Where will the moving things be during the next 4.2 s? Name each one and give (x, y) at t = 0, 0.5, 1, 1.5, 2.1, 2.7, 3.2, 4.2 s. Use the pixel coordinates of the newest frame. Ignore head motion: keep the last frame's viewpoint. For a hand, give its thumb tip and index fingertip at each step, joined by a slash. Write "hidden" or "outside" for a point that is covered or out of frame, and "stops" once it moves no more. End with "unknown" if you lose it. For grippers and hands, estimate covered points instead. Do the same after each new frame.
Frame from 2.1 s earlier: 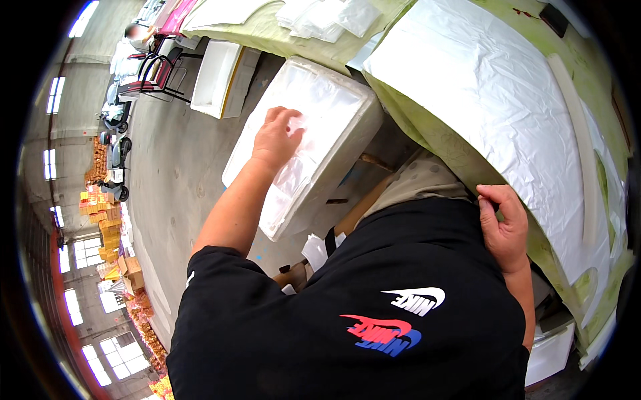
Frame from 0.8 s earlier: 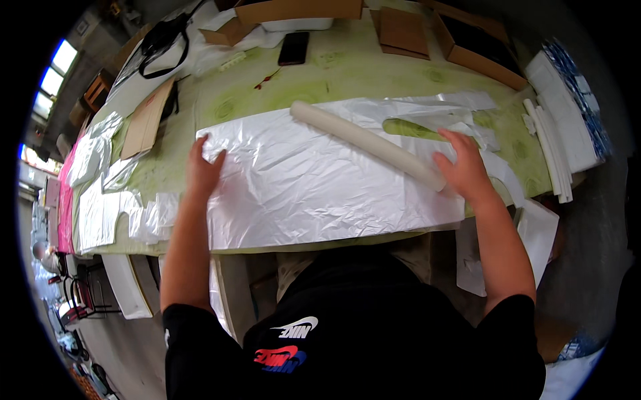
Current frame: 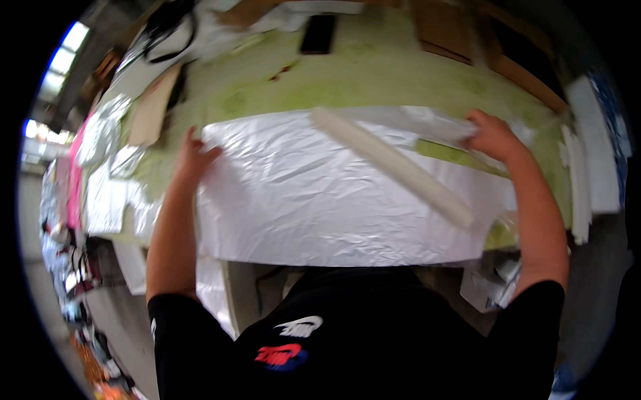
cream foam roller tube: (395, 164) (395, 164) (395, 164) (395, 164) (395, 164) (395, 164) (395, 164) (405, 137)
large white plastic cut-out sheet stack: (346, 190) (333, 192) (333, 193) (352, 192) (355, 176) (368, 174) (365, 156) (365, 156)
left hand: (218, 151)/(193, 130) (224, 146)/(204, 130) (227, 151)/(220, 138) (221, 130)/(211, 114) (210, 132)/(193, 112) (298, 188)/(290, 153) (297, 187)/(291, 154) (301, 189)/(281, 155)
right hand: (465, 143)/(468, 125) (472, 145)/(474, 134) (479, 146)/(477, 135) (475, 122)/(472, 110) (497, 134)/(495, 111) (503, 170)/(508, 156) (500, 144)/(508, 132) (465, 196)/(477, 169)

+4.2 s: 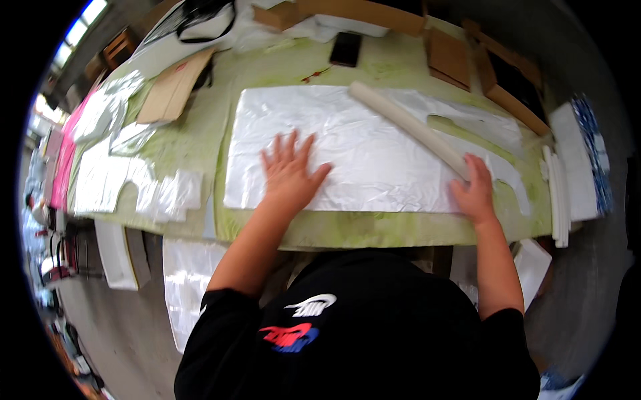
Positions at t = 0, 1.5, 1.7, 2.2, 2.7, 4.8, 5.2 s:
cream foam roller tube: (414, 128) (520, 169) (445, 157) (493, 173) (529, 206) (415, 169) (415, 169)
single thin translucent plastic sheet: hidden hidden hidden hidden hidden (448, 184) (473, 166)
left hand: (323, 168)/(308, 136) (283, 169)/(276, 143) (282, 168)/(276, 142) (282, 166)/(276, 141) (284, 167)/(276, 139) (453, 178)/(446, 174) (485, 166)/(474, 156)
right hand: (457, 181)/(465, 158) (490, 211)/(505, 194) (448, 216)/(457, 192) (473, 238)/(487, 218) (496, 257)/(509, 242) (459, 208)/(461, 197) (474, 180)/(482, 158)

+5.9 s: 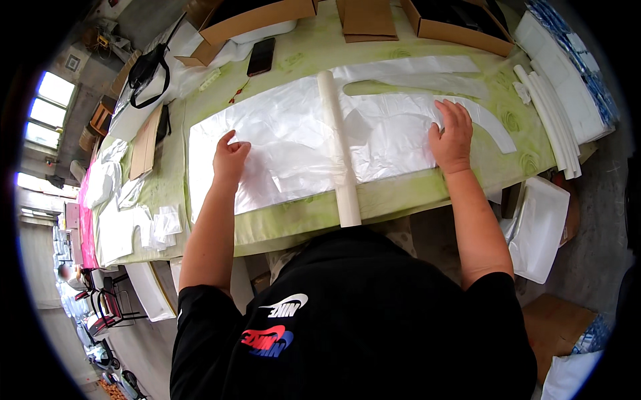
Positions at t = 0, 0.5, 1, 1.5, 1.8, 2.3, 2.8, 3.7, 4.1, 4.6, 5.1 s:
cream foam roller tube: (339, 148) (337, 149) (323, 150) (307, 154) (282, 157) (282, 157) (262, 161) (217, 173) (210, 172) (215, 172) (198, 165)
single thin translucent plastic sheet: (335, 140) (336, 139) (324, 139) (310, 139) (292, 139) (295, 138) (269, 147) (224, 170) (216, 169) (222, 169) (203, 163)
left hand: (247, 143)/(235, 133) (326, 163)/(324, 133) (319, 155)/(327, 126) (329, 170)/(327, 148) (294, 179)/(289, 153) (294, 179)/(292, 157) (256, 174)/(263, 154) (225, 182)/(221, 165) (237, 187)/(222, 163) (218, 181)/(213, 162) (212, 173)/(194, 156)
right hand: (435, 125)/(436, 104) (485, 118)/(500, 106) (335, 204)/(329, 181) (340, 151)/(334, 127) (316, 111)/(321, 83) (324, 95)/(327, 91) (276, 201)/(261, 189) (312, 223)/(302, 221) (319, 221)/(310, 219) stops

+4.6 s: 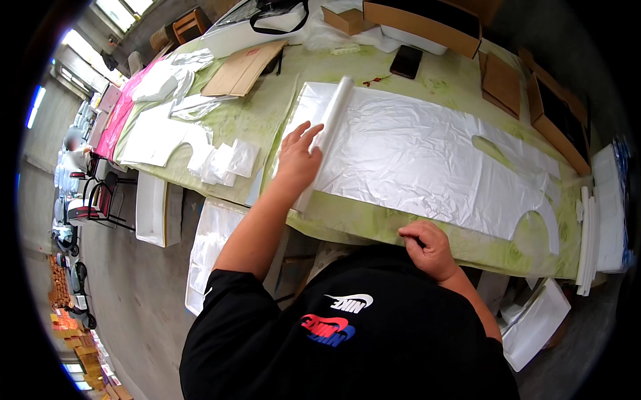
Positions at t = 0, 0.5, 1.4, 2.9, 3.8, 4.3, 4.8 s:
cream foam roller tube: (324, 140) (302, 122) (389, 163) (418, 202) (421, 200) (416, 199) (424, 195)
single thin translucent plastic sheet: (324, 140) (302, 122) (389, 161) (416, 199) (417, 195) (414, 195) (421, 190)
left hand: (315, 150)/(318, 128) (307, 137)/(295, 110) (393, 139)/(382, 124) (393, 137)/(393, 126) (381, 108)/(370, 103) (388, 126)/(381, 131) (392, 118)/(390, 123)
right hand: (407, 238)/(403, 232) (407, 238)/(403, 232) (382, 227)/(409, 180) (428, 272)/(438, 233) (428, 271)/(439, 231) (426, 270)/(437, 231) (431, 269)/(443, 231)

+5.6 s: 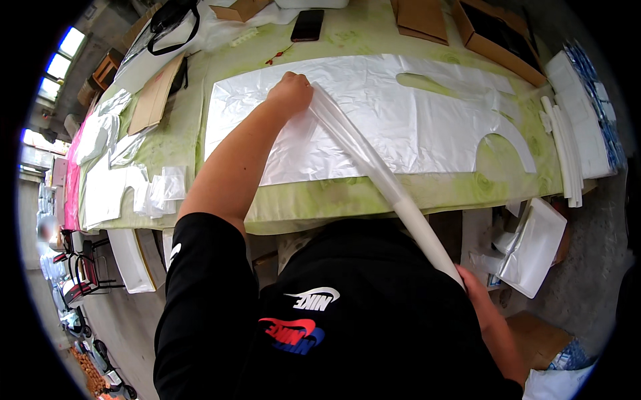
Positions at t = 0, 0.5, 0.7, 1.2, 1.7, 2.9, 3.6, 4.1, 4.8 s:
cream foam roller tube: (419, 228) (437, 238) (427, 183) (395, 104) (407, 104) stops
single thin translucent plastic sheet: (356, 145) (362, 140) (360, 137) (361, 157) (363, 168) (362, 144) (365, 176) (364, 177) (366, 155)
left hand: (310, 88)/(305, 87) (353, 93)/(341, 66) (368, 210)/(379, 155) (350, 212)/(378, 185) (361, 221)/(383, 192) (369, 192)/(369, 147) (345, 183)/(355, 170) (348, 192)/(354, 177) (349, 170)/(345, 163)
right hand: (445, 296)/(452, 267) (462, 292)/(467, 268) (463, 251)/(468, 223) (444, 144)/(444, 118) (378, 196)/(370, 174) (373, 171)/(381, 150) (380, 201)/(370, 173) (381, 186)/(380, 175) (379, 167)/(387, 171)

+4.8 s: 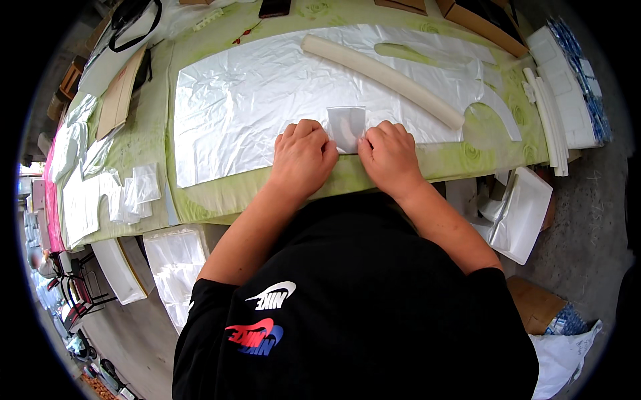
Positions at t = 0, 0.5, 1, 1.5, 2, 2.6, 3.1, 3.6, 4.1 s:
single thin translucent plastic sheet: (347, 130) (345, 134) (330, 162) (229, 206) (149, 186) hidden hidden hidden hidden
bundle of folded white plastic sheets: (119, 202) (119, 202) (119, 202) (119, 202) (119, 202) (96, 189) (249, 159) (283, 170) (253, 220)
left hand: (330, 146)/(325, 140) (350, 160)/(350, 123) (309, 211)/(312, 203) (215, 207)/(221, 199) (150, 175)/(146, 174) (72, 198)/(76, 190) (204, 162)/(225, 144) (259, 171)/(251, 152) (231, 235)/(231, 218)
right hand: (361, 142)/(370, 145) (363, 139)/(358, 112) (342, 168)/(336, 138) (326, 193)/(318, 179) (326, 189)/(318, 180) (326, 186)/(318, 179) (272, 210)/(250, 169) (283, 206)/(268, 176) (286, 222)/(264, 187)

